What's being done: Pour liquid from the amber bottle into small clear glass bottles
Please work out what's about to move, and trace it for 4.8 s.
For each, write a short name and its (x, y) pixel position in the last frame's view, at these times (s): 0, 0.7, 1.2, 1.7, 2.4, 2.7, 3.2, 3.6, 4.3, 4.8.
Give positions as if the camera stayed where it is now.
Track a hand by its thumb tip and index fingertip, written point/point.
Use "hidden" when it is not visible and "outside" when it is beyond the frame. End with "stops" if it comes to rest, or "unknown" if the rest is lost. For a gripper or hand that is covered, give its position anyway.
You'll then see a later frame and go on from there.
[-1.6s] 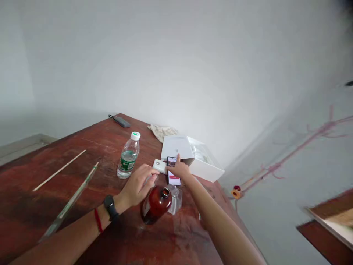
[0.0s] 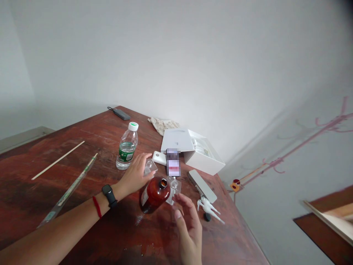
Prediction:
amber bottle: (155, 194) (155, 193) (157, 198) (160, 197) (159, 199) (160, 198) (160, 198) (168, 199) (183, 217) (182, 214)
small clear square glass bottle: (149, 168) (151, 170) (145, 175) (143, 178) (144, 179) (144, 179) (144, 179) (146, 181) (151, 207) (151, 203)
left hand: (152, 170)/(153, 156) (151, 175)/(154, 155) (146, 182)/(150, 161) (145, 184)/(149, 165) (147, 186)/(150, 167) (147, 186)/(150, 169) (147, 186)/(152, 172) (148, 190)/(151, 165) (150, 224)/(160, 192) (150, 222)/(160, 184)
right hand: (177, 209)/(178, 196) (147, 211)/(167, 187) (148, 208)/(165, 185) (148, 210)/(165, 189) (146, 212)/(165, 188) (147, 210)/(166, 187) (147, 209)/(165, 187) (153, 210)/(172, 188) (170, 234)/(185, 198) (172, 234)/(184, 196)

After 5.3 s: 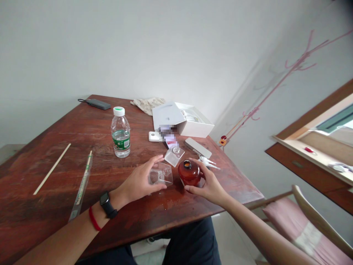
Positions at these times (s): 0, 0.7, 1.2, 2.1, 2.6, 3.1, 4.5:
left hand: (164, 187)/(164, 157) (165, 188)/(163, 154) (166, 188)/(163, 156) (166, 186)/(165, 157) (166, 187)/(161, 158) (167, 190)/(163, 164) (168, 195)/(166, 168)
right hand: (184, 187)/(187, 160) (184, 186)/(190, 161) (184, 185)/(190, 161) (184, 185)/(191, 160) (183, 186)/(190, 161) (184, 188)/(189, 162) (188, 193)/(182, 165)

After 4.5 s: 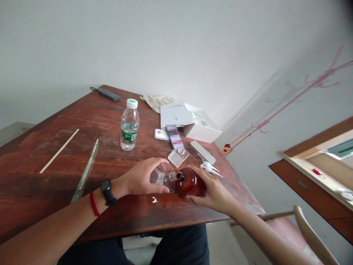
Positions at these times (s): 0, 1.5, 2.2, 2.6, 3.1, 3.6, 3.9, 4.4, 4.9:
left hand: (170, 194)/(170, 167) (169, 195)/(166, 170) (168, 194)/(165, 168) (168, 194)/(164, 168) stops
right hand: (188, 196)/(186, 167) (190, 195)/(184, 169) (191, 192)/(184, 166) (190, 192)/(183, 165) (190, 192)/(182, 164) (191, 191)/(182, 163) stops

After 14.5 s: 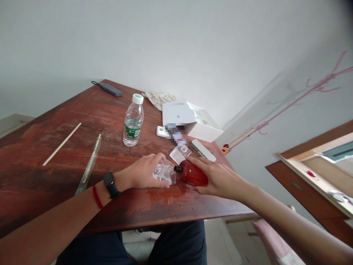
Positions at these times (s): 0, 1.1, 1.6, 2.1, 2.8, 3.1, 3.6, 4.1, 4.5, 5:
right hand: (195, 184)/(184, 158) (194, 185)/(183, 158) (194, 186)/(184, 158) (193, 185)/(184, 158) (194, 185)/(183, 157) (195, 185)/(183, 156) (196, 185)/(183, 157) (194, 185)/(183, 157) (196, 186)/(184, 158) (192, 191)/(186, 160)

